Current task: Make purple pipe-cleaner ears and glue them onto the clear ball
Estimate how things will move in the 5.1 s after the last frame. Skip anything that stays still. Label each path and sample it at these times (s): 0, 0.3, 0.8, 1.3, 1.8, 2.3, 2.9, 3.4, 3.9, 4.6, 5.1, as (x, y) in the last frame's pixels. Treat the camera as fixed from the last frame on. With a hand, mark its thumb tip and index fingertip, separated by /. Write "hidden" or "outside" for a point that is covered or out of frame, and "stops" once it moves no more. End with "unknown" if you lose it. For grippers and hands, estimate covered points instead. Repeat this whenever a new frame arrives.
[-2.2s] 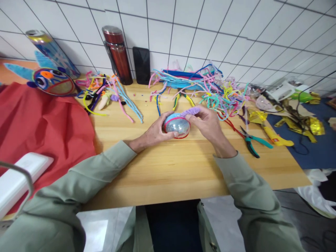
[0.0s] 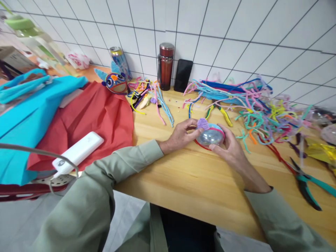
purple pipe-cleaner ear: (202, 125) (200, 122) (199, 121) (198, 122) (198, 122) (198, 124) (199, 124) (210, 133) (216, 135) (226, 130) (225, 128)
left hand: (203, 130)/(201, 129) (202, 126)/(199, 126) (200, 127)/(197, 126) (199, 128)/(196, 129) (199, 128)/(197, 128) (199, 129)/(199, 129) (200, 129)/(199, 129) (210, 138)/(206, 138) (207, 141)/(206, 138) (206, 139)/(210, 126) (206, 139)/(210, 126)
right hand: (207, 143)/(215, 124) (205, 141)/(215, 120) (204, 142)/(215, 122) (205, 142)/(215, 123) (204, 142)/(215, 122) (205, 143)/(215, 123) (206, 143)/(215, 124) (203, 145)/(214, 123) (216, 138)/(219, 144) (219, 131)/(218, 131) (220, 129)/(217, 130)

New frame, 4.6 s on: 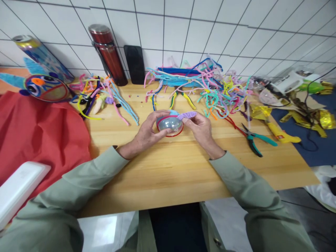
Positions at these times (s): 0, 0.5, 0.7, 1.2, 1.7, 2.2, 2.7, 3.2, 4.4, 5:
purple pipe-cleaner ear: (187, 115) (186, 114) (185, 114) (184, 114) (185, 113) (185, 113) (173, 117) (164, 115) (161, 114) (160, 114)
left hand: (170, 130)/(170, 116) (171, 130)/(170, 116) (171, 131)/(170, 115) (171, 131)/(171, 112) (171, 130)/(172, 113) (170, 130)/(171, 112) (170, 126)/(168, 120) (164, 121)/(160, 122) (164, 122)/(160, 123) (166, 122)/(162, 120)
right hand: (181, 118)/(182, 118) (181, 116)/(181, 117) (179, 116)/(181, 118) (179, 117)/(179, 118) (180, 117)/(180, 117) (179, 116)/(180, 118) (173, 121)/(170, 119) (167, 134)/(170, 110) (169, 132)/(163, 117) (167, 134)/(169, 111)

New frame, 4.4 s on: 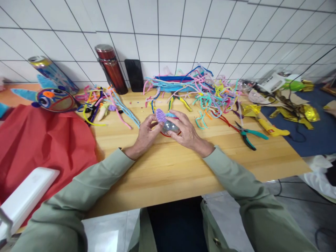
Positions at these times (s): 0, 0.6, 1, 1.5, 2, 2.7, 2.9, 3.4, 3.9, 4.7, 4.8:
yellow hot glue gun: (268, 126) (268, 126) (268, 126) (268, 126) (268, 126) (268, 126) (267, 125) (311, 116) (284, 91) (226, 114) (211, 116)
right hand: (168, 132)/(163, 119) (167, 134)/(168, 113) (177, 125)/(176, 111) (175, 126)/(174, 113) (171, 126)/(172, 113) (288, 130)/(284, 127) (277, 133)/(277, 131) (290, 119)/(297, 118) (268, 98)/(272, 99) (214, 121)/(214, 118) (200, 124)/(198, 120)

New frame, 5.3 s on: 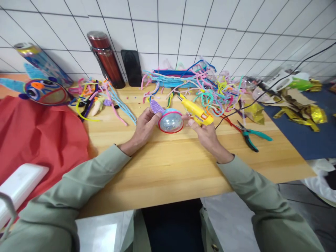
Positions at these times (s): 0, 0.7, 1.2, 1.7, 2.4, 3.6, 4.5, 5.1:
left hand: (162, 113)/(161, 112) (170, 113)/(167, 107) (170, 117)/(167, 108) (171, 121)/(168, 111) (172, 122)/(168, 109) stops
right hand: (187, 120)/(183, 116) (190, 116)/(188, 111) (190, 124)/(188, 120) (192, 126)/(191, 124) (193, 125)/(191, 123) (193, 120)/(192, 122) (192, 121)/(198, 125) (192, 120)/(193, 123)

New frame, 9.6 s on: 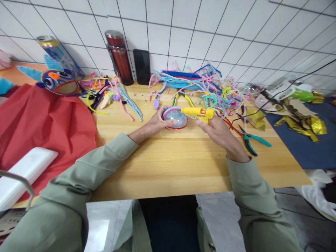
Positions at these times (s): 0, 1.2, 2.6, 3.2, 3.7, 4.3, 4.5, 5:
yellow hot glue gun: (198, 113) (230, 107) (258, 125) (261, 128) stops
left hand: (178, 122)/(175, 109) (178, 125)/(173, 111) (178, 126)/(172, 111) (179, 130)/(172, 111) (178, 128)/(172, 109) (176, 125)/(172, 109) (167, 114)/(167, 107) (151, 103)/(150, 107)
right hand: (193, 120)/(201, 126) (222, 118)/(218, 117) (262, 128)/(257, 123) (194, 121)/(194, 115) (177, 130)/(182, 113) (179, 131)/(184, 111) (180, 130)/(186, 111) (198, 116)/(197, 110)

